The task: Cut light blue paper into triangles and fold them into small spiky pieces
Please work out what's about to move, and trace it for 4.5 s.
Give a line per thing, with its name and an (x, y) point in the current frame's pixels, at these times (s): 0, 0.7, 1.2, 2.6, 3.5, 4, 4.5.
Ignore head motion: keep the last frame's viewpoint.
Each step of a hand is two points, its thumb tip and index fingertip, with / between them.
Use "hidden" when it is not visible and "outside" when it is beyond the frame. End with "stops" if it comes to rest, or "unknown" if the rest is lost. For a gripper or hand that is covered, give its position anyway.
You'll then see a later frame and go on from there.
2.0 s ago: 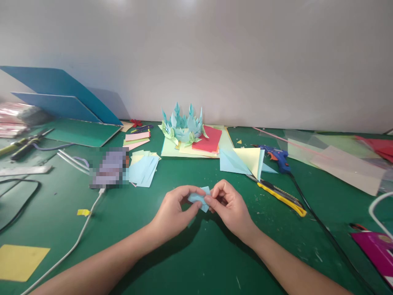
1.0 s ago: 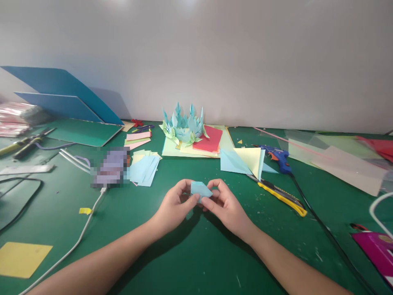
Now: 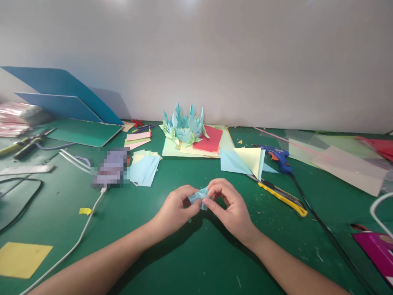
left hand: (202, 201)/(199, 207) (206, 198)/(205, 200) (205, 194)/(198, 193) (200, 207)/(201, 188) (201, 204)/(198, 187) stops
right hand: (206, 197)/(209, 200) (208, 197)/(204, 200) (207, 195)/(202, 197) (202, 200)/(204, 206) (206, 200)/(203, 203) (205, 201)/(200, 205) (205, 201)/(202, 202)

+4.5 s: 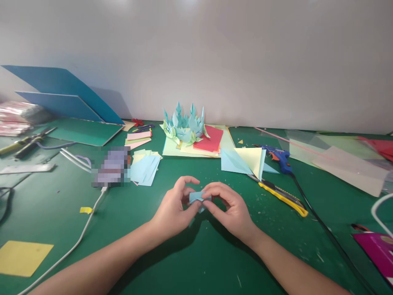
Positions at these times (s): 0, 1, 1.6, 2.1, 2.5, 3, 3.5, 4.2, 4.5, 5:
small folded light blue paper: (198, 198) (199, 202) (199, 195) (201, 196) (201, 195) (206, 194) (200, 190) stops
left hand: (201, 202)/(198, 186) (203, 203)/(197, 187) (206, 196)/(194, 181) (202, 198)/(194, 184) (201, 200)/(193, 186) (206, 198)/(194, 184) (204, 192)/(200, 181) (205, 195)/(201, 189) (206, 198)/(203, 191) (206, 201)/(202, 192)
right hand: (206, 200)/(202, 201) (206, 200)/(202, 205) (208, 201)/(199, 199) (206, 196)/(207, 194) (204, 197)/(206, 198) (208, 196)/(212, 201) (211, 198)/(202, 201) (206, 197)/(204, 200) (207, 194)/(209, 202) (207, 196)/(211, 203)

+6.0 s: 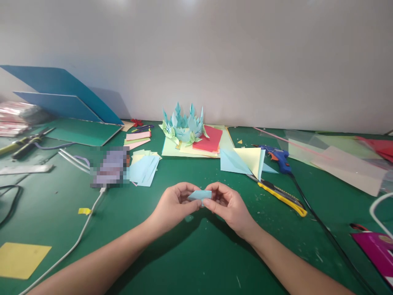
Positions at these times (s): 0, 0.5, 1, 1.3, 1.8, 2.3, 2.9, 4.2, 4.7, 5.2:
small folded light blue paper: (200, 195) (202, 192) (207, 193) (203, 193) (204, 200) (200, 203) (199, 205) (200, 200) (199, 206) (198, 204)
left hand: (207, 206)/(201, 196) (205, 196)/(198, 185) (209, 199)/(202, 201) (208, 197)/(197, 200) (209, 201)/(198, 204) (206, 195)/(196, 203) (206, 196)/(198, 202) (204, 202)/(200, 201) (205, 207)/(198, 210) (206, 208)/(200, 210)
right hand: (202, 201)/(206, 196) (200, 200)/(206, 200) (202, 200)/(206, 205) (204, 198)/(208, 195) (206, 196)/(208, 199) (207, 199)/(204, 202) (208, 202)/(200, 208) (204, 198)/(209, 203) (203, 200)/(204, 207) (205, 199)/(205, 207)

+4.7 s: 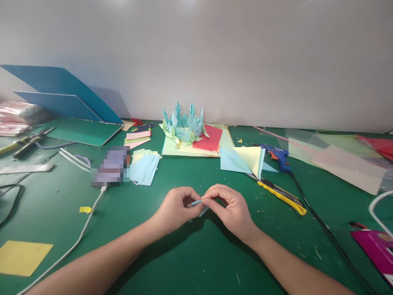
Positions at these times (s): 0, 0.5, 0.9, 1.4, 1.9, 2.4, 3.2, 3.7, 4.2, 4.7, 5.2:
small folded light blue paper: (199, 204) (198, 203) (199, 203) (202, 202) (206, 201) (206, 204) (210, 212) (211, 215) (210, 207) (208, 204) (207, 201)
left hand: (205, 206)/(198, 208) (206, 206)/(200, 208) (205, 204)/(201, 205) (210, 201)/(202, 200) (210, 197)/(202, 196) (206, 200)/(203, 200) (206, 204)/(205, 209) (204, 206)/(205, 212) (203, 202)/(203, 207) (211, 206)/(204, 201) (211, 203)/(204, 199)
right hand: (203, 199)/(205, 205) (205, 198)/(205, 206) (207, 199)/(201, 203) (210, 198)/(200, 199) (209, 191)/(206, 192) (205, 200)/(206, 200) (208, 205)/(206, 204) (210, 209)/(208, 210) (211, 203)/(213, 205) (209, 201)/(214, 204) (207, 201)/(212, 200)

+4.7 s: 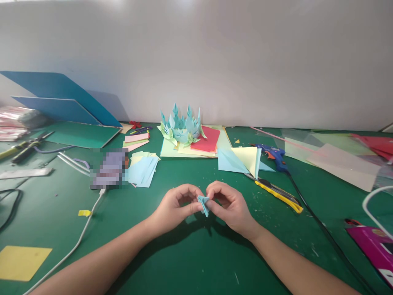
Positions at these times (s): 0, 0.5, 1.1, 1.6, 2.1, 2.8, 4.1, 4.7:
small folded light blue paper: (204, 204) (203, 200) (204, 201) (202, 199) (202, 201) (200, 201) (196, 193) (198, 194)
left hand: (206, 205)/(200, 201) (207, 203)/(200, 199) (206, 202)/(202, 199) (204, 199)/(201, 197) (206, 201)/(200, 198) (205, 201)/(199, 198) (191, 191)/(194, 191) (192, 193)/(200, 194)
right hand: (205, 201)/(210, 204) (203, 201)/(208, 200) (202, 200)/(210, 201) (200, 201)/(207, 204) (199, 203)/(209, 206) (198, 203)/(209, 207) (202, 194)/(203, 204) (201, 195)/(207, 199)

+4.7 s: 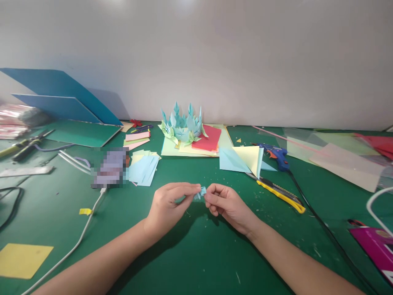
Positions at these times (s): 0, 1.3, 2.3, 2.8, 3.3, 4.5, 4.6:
small folded light blue paper: (200, 193) (198, 200) (199, 201) (198, 200) (203, 196) stops
left hand: (194, 192)/(202, 194) (202, 189)/(197, 194) (205, 193)/(202, 201) (203, 192)/(198, 193) (202, 200)/(207, 194) (207, 195)/(208, 194) (208, 194)/(208, 193)
right hand: (203, 195)/(209, 198) (203, 198)/(204, 201) (206, 201)/(204, 210) (203, 202)/(204, 204) (206, 195)/(207, 198) (211, 199)/(209, 209) (210, 200)/(208, 210)

